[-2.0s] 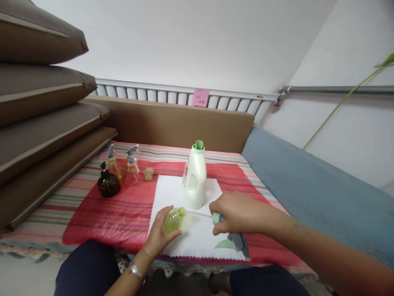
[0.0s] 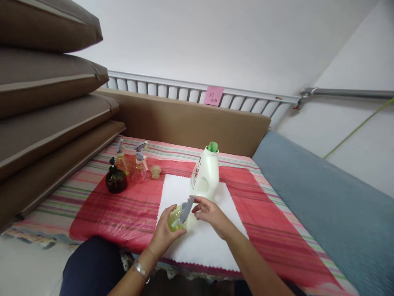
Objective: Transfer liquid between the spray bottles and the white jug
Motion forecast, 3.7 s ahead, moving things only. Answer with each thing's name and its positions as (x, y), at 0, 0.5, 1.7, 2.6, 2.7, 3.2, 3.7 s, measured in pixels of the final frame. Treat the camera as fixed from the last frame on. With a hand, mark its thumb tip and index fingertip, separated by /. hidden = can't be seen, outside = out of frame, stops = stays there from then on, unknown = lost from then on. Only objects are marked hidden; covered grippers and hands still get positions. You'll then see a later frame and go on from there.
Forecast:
gray and green trigger spray head: (185, 211) (187, 204) (185, 201) (186, 200) stops
right hand: (193, 211)/(188, 197) (186, 207)/(184, 200) (182, 206)/(181, 198) stops

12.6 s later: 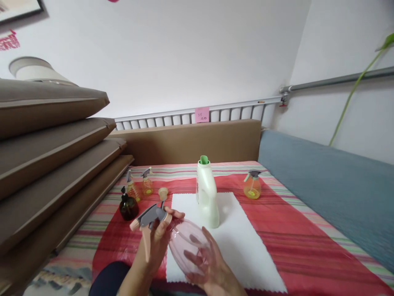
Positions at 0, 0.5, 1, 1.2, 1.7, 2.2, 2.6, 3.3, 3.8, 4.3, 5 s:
clear pink spray bottle: (190, 247) (192, 254) (197, 253) (211, 247) (192, 225) (191, 239) (185, 228) (185, 229) (186, 228) (190, 226) (191, 227)
gray and pink trigger spray head: (151, 218) (153, 218) (138, 213) (116, 218) (168, 243) (166, 250) (161, 237) (164, 218) (167, 215) (166, 218) (166, 218)
white jug with green spout: (207, 193) (207, 193) (207, 193) (207, 193) (207, 193) (207, 193) (207, 193) (207, 193) (207, 193) (206, 190) (245, 233)
left hand: (168, 220)/(167, 213) (169, 218)/(167, 213) (157, 209)/(155, 206) (136, 204)/(136, 210) (180, 235)/(179, 219) (180, 241)/(179, 227) (174, 231)/(170, 226) (167, 219)/(158, 215) (171, 219)/(166, 209) (196, 229)/(188, 215) (195, 232)/(186, 215)
right hand: (215, 254)/(201, 231) (216, 249)/(196, 235) (215, 251)/(203, 235) (226, 246)/(214, 237) (206, 239)/(202, 222) (189, 254)/(197, 214) (183, 241)/(192, 210) (184, 242)/(192, 214) (194, 242)/(197, 220) (206, 198)/(209, 195) (253, 225)/(252, 219)

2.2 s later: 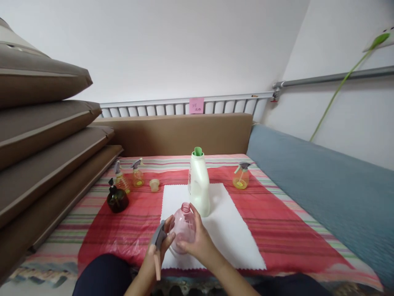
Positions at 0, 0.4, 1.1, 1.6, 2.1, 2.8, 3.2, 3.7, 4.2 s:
clear pink spray bottle: (183, 229) (177, 218) (177, 219) (178, 218) (182, 217) (183, 217) stops
gray and pink trigger spray head: (158, 240) (152, 228) (156, 209) (159, 207) (157, 210) stops
white jug with green spout: (199, 183) (199, 183) (199, 183) (199, 183) (199, 182) (238, 223) (241, 237) (231, 225) (229, 224)
left hand: (172, 232)/(171, 218) (166, 222)/(162, 217) (159, 210)/(149, 207) (163, 211)/(158, 201) (187, 219)/(180, 206) (187, 222)/(178, 206) (189, 225)/(180, 207) stops
right hand: (181, 243)/(190, 205) (174, 231)/(184, 201) (176, 232)/(184, 204) (186, 232)/(189, 210) (198, 190)/(202, 186) (244, 214)/(243, 209) (260, 240)/(255, 230) (236, 218)/(237, 211) (231, 214)/(234, 208)

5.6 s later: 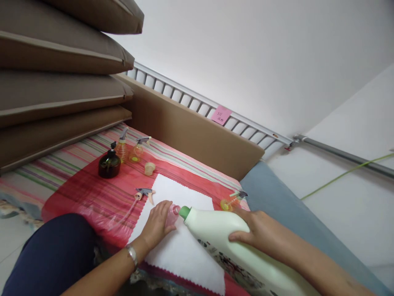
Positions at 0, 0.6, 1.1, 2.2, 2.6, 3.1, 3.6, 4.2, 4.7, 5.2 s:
right hand: (231, 234)/(230, 220) (232, 233)/(233, 223) (231, 234)/(233, 223) (231, 234)/(233, 223) stops

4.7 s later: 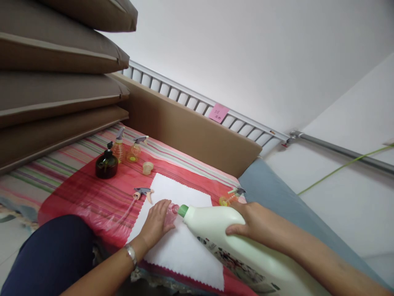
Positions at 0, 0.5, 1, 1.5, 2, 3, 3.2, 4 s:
clear pink spray bottle: (171, 215) (171, 214) (171, 214) (171, 214) (171, 214) (166, 212) (165, 212) (158, 208)
white jug with green spout: (236, 245) (237, 246) (238, 246) (238, 246) (238, 246) (225, 223) (216, 199) (197, 179)
left hand: (172, 223)/(172, 202) (172, 223)/(172, 202) (172, 223)/(172, 202) (172, 223)/(172, 202) (172, 223)/(172, 202) (167, 220)/(165, 197) (166, 218)/(164, 198) (158, 214)/(155, 192)
right hand: (229, 229)/(234, 219) (229, 229)/(234, 220) (228, 229)/(233, 219) (228, 228)/(232, 218) (228, 227)/(232, 217) (239, 216)/(240, 215) (231, 197)/(233, 203) (206, 186)/(209, 185)

